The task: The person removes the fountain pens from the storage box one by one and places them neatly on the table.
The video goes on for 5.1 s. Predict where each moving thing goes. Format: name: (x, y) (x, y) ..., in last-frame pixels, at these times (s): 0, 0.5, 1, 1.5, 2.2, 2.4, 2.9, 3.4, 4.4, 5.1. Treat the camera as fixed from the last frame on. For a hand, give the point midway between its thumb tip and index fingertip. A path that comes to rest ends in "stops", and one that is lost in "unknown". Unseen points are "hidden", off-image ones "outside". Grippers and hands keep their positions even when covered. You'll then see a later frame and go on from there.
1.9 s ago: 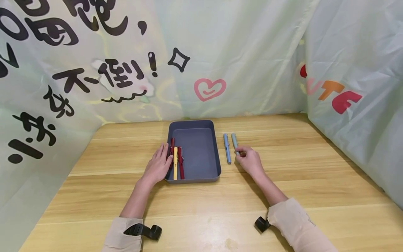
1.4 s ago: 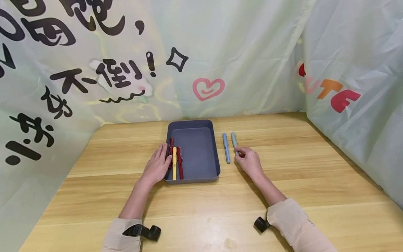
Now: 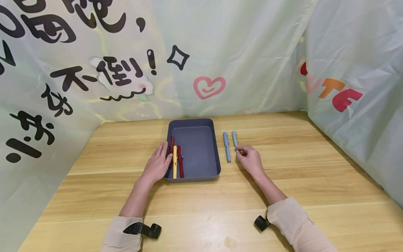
dark red fountain pen: (181, 162) (181, 162) (181, 162) (181, 162) (181, 162) (181, 162) (181, 161) (186, 157) (189, 158) (192, 157)
right hand: (241, 152) (241, 151) (240, 145) (218, 145) (188, 157) (184, 162) (182, 167) (189, 166) (189, 165) (193, 164)

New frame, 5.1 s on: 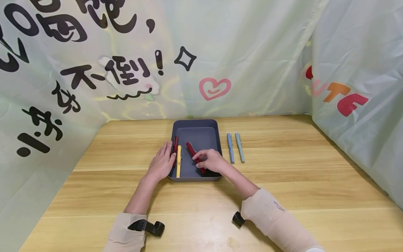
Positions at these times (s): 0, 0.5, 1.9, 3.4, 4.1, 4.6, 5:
dark red fountain pen: (196, 157) (202, 155) (223, 150) (249, 145) (252, 147) stops
right hand: (197, 163) (203, 161) (225, 155) (251, 149) (254, 150) stops

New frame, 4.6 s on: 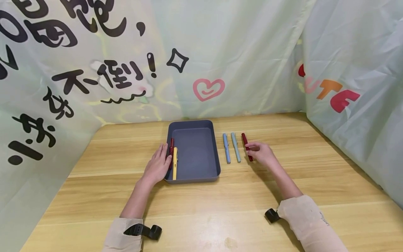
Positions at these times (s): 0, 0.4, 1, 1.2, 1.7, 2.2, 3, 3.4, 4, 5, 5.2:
right hand: (250, 149) (251, 149) (250, 151) (250, 150) (250, 150) (249, 150) (249, 149) (249, 149) (251, 145) (219, 145) (209, 147)

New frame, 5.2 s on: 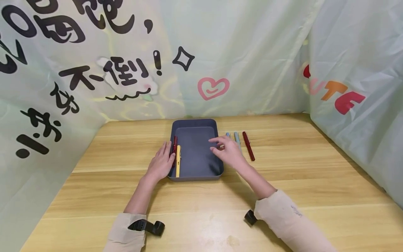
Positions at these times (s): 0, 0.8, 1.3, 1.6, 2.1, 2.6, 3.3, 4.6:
yellow fountain pen: (178, 161) (178, 161) (178, 161) (178, 161) (184, 159) (186, 158) (190, 159) (200, 155)
right hand: (213, 146) (184, 158) (179, 165) (178, 168) (185, 167) (189, 167) (191, 166) (202, 162)

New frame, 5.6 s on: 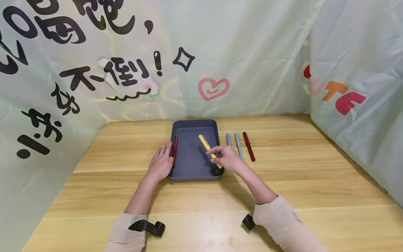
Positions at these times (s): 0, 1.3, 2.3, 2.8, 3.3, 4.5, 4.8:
yellow fountain pen: (210, 151) (240, 141) (255, 141) (258, 144) stops
right hand: (213, 158) (243, 149) (257, 146) (261, 147) stops

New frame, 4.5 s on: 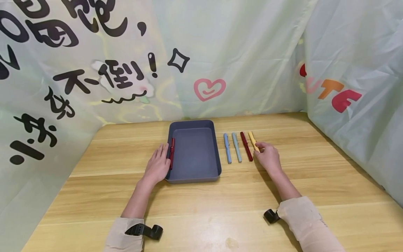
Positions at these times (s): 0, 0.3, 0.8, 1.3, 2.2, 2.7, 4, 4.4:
right hand: (260, 149) (261, 149) (261, 148) (260, 147) (261, 148) (264, 143) (197, 145) (181, 152)

